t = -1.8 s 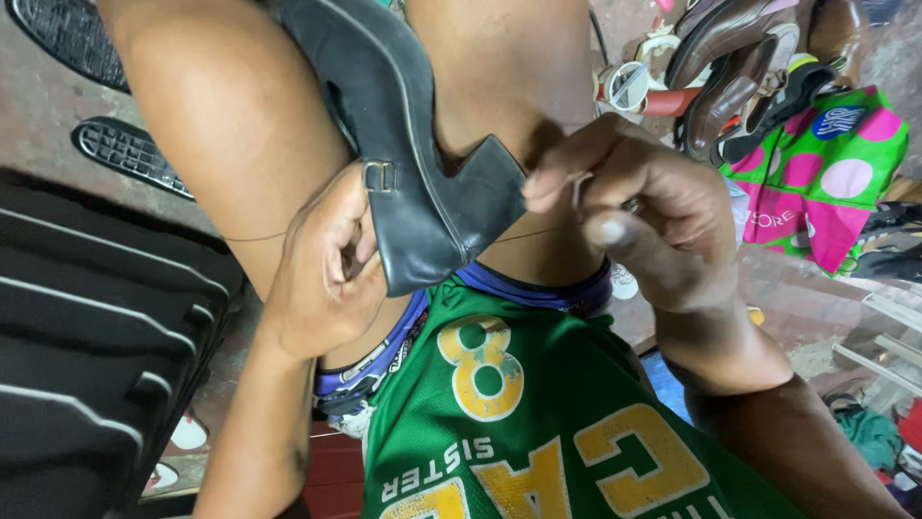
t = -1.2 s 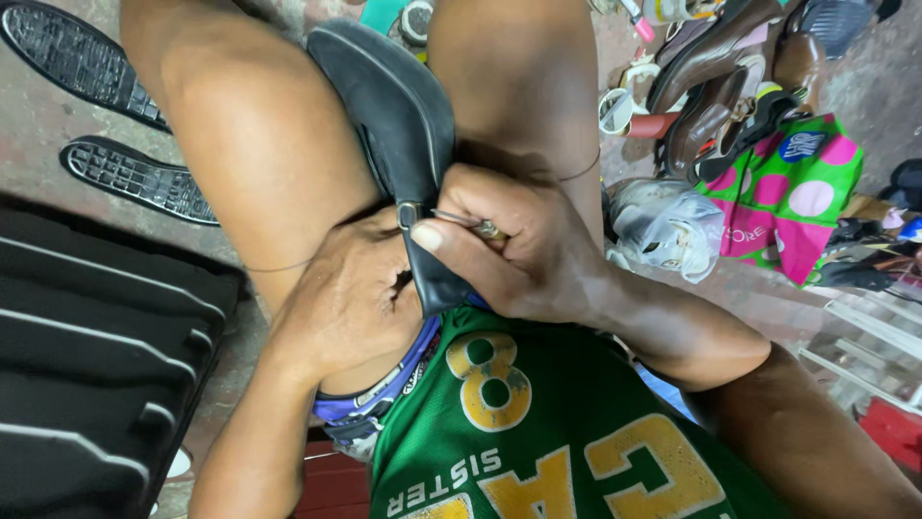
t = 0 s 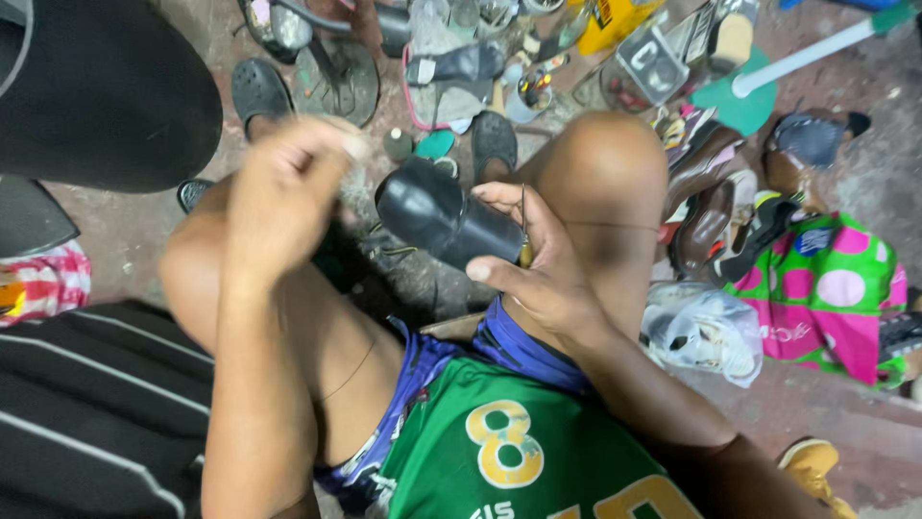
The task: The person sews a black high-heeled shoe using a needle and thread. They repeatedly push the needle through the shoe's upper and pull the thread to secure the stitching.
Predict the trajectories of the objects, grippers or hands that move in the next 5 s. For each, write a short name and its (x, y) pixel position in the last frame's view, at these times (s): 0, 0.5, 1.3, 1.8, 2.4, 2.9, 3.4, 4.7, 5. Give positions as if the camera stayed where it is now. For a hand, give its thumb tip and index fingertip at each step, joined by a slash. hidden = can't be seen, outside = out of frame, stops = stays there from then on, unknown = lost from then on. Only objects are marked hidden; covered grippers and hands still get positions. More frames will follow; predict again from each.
black high-heeled shoe with buckle: (444, 219) (439, 175) (426, 186) (430, 193) (438, 197) (458, 175) (471, 146) (455, 126) (455, 129)
sewing awl with yellow handle: (524, 238) (504, 214) (491, 203) (493, 227) (510, 235) (525, 191) (525, 215) (505, 203) (500, 204)
left hand: (352, 145)/(365, 140) (417, 159)/(394, 166) (403, 126)/(405, 171) (415, 138)/(423, 171) (421, 154)/(432, 131) (416, 130)/(428, 161) (449, 163)/(432, 178) (404, 123)/(375, 158) (403, 126)/(377, 161)
right hand: (469, 269)/(481, 195) (445, 237)/(476, 170) (447, 228)/(456, 203) (481, 209)/(454, 203) (535, 170)/(472, 194) (490, 213)/(489, 184) (461, 243)/(491, 171) (458, 235)/(489, 144) (456, 245)/(488, 153)

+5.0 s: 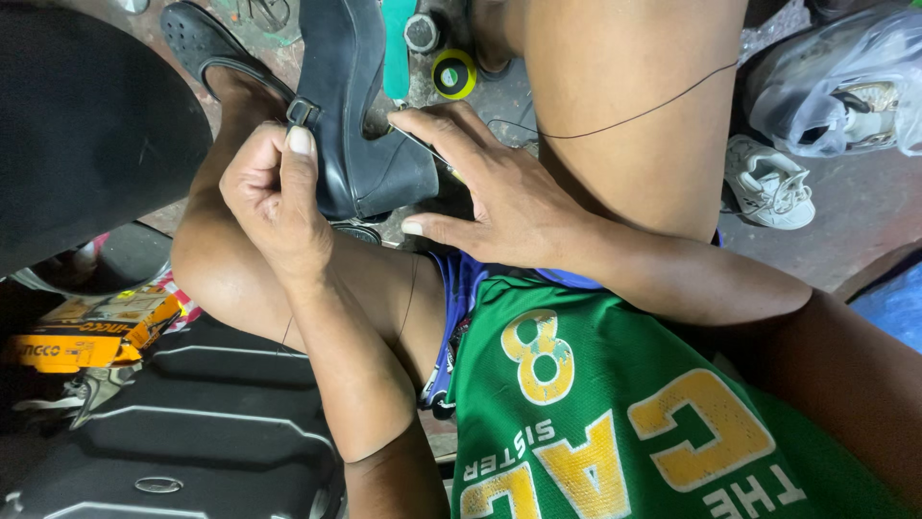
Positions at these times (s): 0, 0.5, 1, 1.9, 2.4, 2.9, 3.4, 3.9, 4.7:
black high-heeled shoe with buckle: (350, 101) (338, 112) (323, 124) (336, 155) (333, 157) (334, 170) (334, 170) (344, 166) (273, 172)
sewing awl with yellow handle: (444, 160) (479, 156) (708, 62) (442, 238) (440, 235) (430, 225) (429, 219) (447, 208) (479, 190)
black sewing thread: (627, 123) (627, 123) (581, 110) (511, 112) (511, 112) (511, 112) (511, 112) (511, 112) (360, 303)
left hand: (300, 130)/(301, 181) (281, 150)/(302, 189) (289, 179)/(316, 218) (331, 214)/(350, 229) (343, 221)/(356, 220) (427, 265)/(356, 215) (433, 255)/(365, 204) (432, 250)/(368, 205) (229, 320)/(205, 319)
right hand: (418, 230)/(399, 110) (441, 206)/(433, 93) (699, 45)/(708, 33) (471, 237)/(419, 226) (467, 239)/(418, 223) (459, 255)/(425, 218) (455, 234)/(427, 218) (429, 239)/(427, 227) (457, 214)/(459, 208)

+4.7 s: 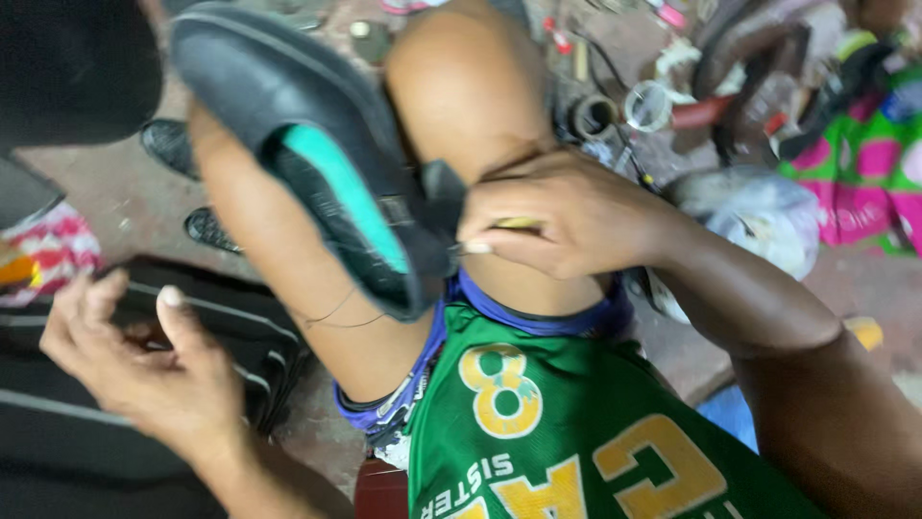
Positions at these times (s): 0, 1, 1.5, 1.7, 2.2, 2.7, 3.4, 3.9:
black high-heeled shoe with buckle: (331, 159) (338, 183) (349, 187) (340, 198) (338, 206) (339, 200) (330, 167) (330, 167)
sewing awl with yellow handle: (504, 226) (491, 233) (460, 251) (450, 258) (456, 254) (460, 250) (507, 231) (489, 243)
black sewing thread: (339, 310) (367, 324) (523, 149) (515, 151) (510, 151) (502, 158) (481, 165) (489, 148)
left hand: (179, 301)/(147, 294) (324, 262)/(346, 269) (390, 282)/(392, 279) (397, 284)/(404, 282) (392, 294)/(397, 294) (389, 289)/(401, 276) (379, 315)/(342, 292) (454, 260)/(440, 272)
right hand: (479, 244)/(481, 238) (473, 251)/(477, 242) (468, 266)/(471, 245) (466, 270)/(461, 246) (479, 279)/(465, 256) (481, 236)/(500, 227) (486, 254)/(537, 221) (477, 267)/(507, 232)

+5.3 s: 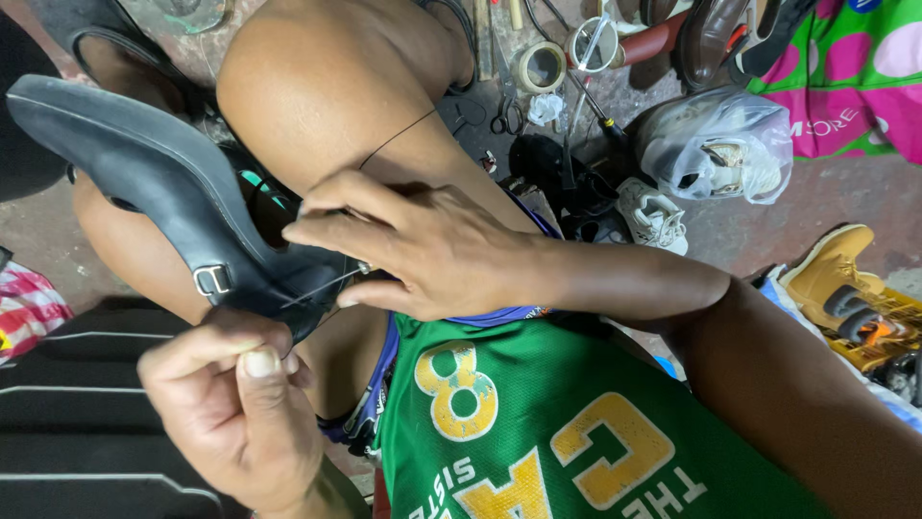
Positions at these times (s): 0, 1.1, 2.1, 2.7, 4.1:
black high-heeled shoe with buckle: (187, 209) (187, 209) (187, 209) (187, 209) (238, 194)
sewing awl with yellow handle: (349, 274) (378, 223) hidden (407, 274) (394, 269)
black sewing thread: (392, 140) (345, 234) (404, 200) (434, 167) (460, 178)
left hand: (260, 349)/(232, 336) (366, 321)/(206, 277) (366, 312)/(185, 269) (361, 293)/(178, 236) (187, 336)/(185, 384)
right hand: (349, 308)/(290, 230) (367, 230)/(381, 204) (647, 50)/(630, 29) (418, 271)/(380, 222) (354, 312)/(330, 224)

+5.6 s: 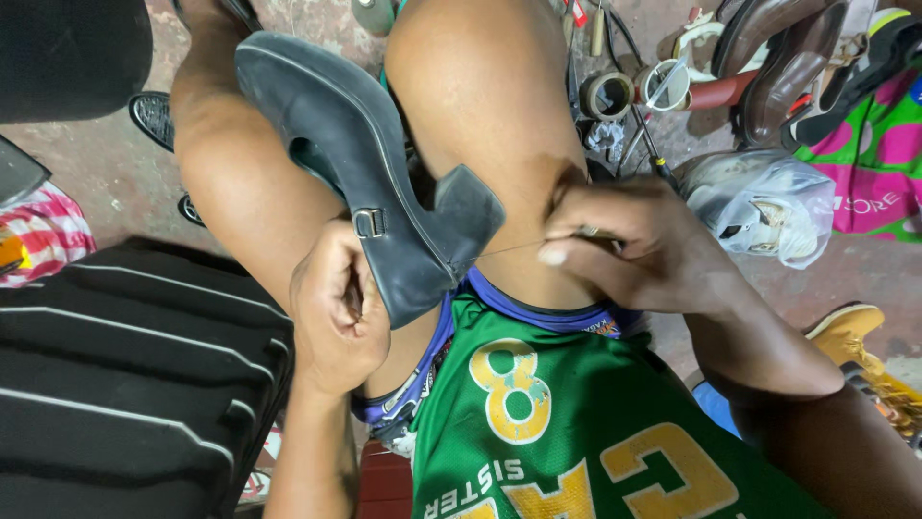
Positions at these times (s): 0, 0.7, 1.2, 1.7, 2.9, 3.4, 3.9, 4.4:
black high-heeled shoe with buckle: (375, 176) (358, 165) (377, 178) (378, 178) (390, 191) (378, 195) (383, 191) (353, 206)
sewing awl with yellow handle: (588, 231) (439, 252) (464, 258) (486, 263) (459, 271) (445, 270) (436, 269) (452, 269)
black sewing thread: (511, 248) (561, 190) (558, 176) (554, 161) (554, 161) (554, 161) (554, 161) (320, 312)
left hand: (374, 258)/(377, 251) (398, 284)/(409, 261) (403, 286)/(412, 236) (399, 258)/(402, 229) (392, 273)/(397, 243) (457, 301)/(379, 238) (451, 291)/(386, 251) (269, 311)/(282, 320)
right hand: (542, 252)/(559, 250) (382, 258)/(417, 270) (462, 213)/(467, 231) (523, 260)/(483, 251) (507, 287)/(458, 268) (476, 283)/(450, 268) (464, 284)/(453, 267) (464, 271)/(462, 258)

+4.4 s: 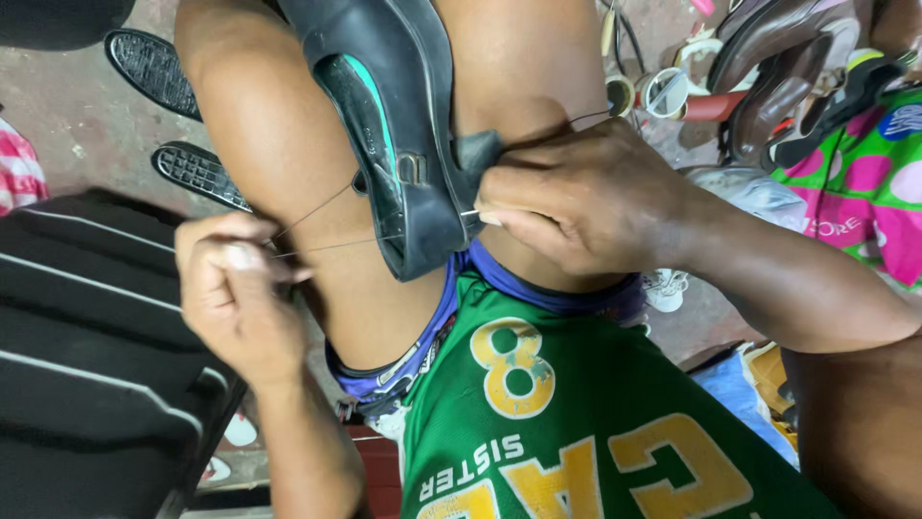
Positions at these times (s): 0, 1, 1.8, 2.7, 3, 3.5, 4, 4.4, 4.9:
black high-heeled shoe with buckle: (403, 123) (498, 107) (410, 137) (398, 143) (397, 128) (407, 107) stops
sewing awl with yellow handle: (487, 213) (644, 189) (520, 219) (524, 202) (526, 196) (583, 206) (609, 220) (634, 234) hidden
black sewing thread: (329, 247) hidden (623, 117) (592, 118) (576, 134) (554, 156) (603, 105) (535, 257) (525, 169)
left hand: (277, 233)/(286, 248) (487, 256)/(480, 200) (421, 228)/(431, 206) (421, 259)/(424, 251) (423, 249)/(431, 233) (436, 276)/(392, 247) (445, 242)/(439, 238) (480, 269)/(492, 209) (501, 297)/(387, 166)
right hand: (499, 217)/(499, 203) (606, 201)/(606, 189) (541, 227)/(534, 212) (541, 243)/(538, 225) (524, 218)/(568, 162) (549, 236)/(585, 195) (518, 281)/(520, 194) (593, 258)/(592, 246) (600, 121)/(612, 98)

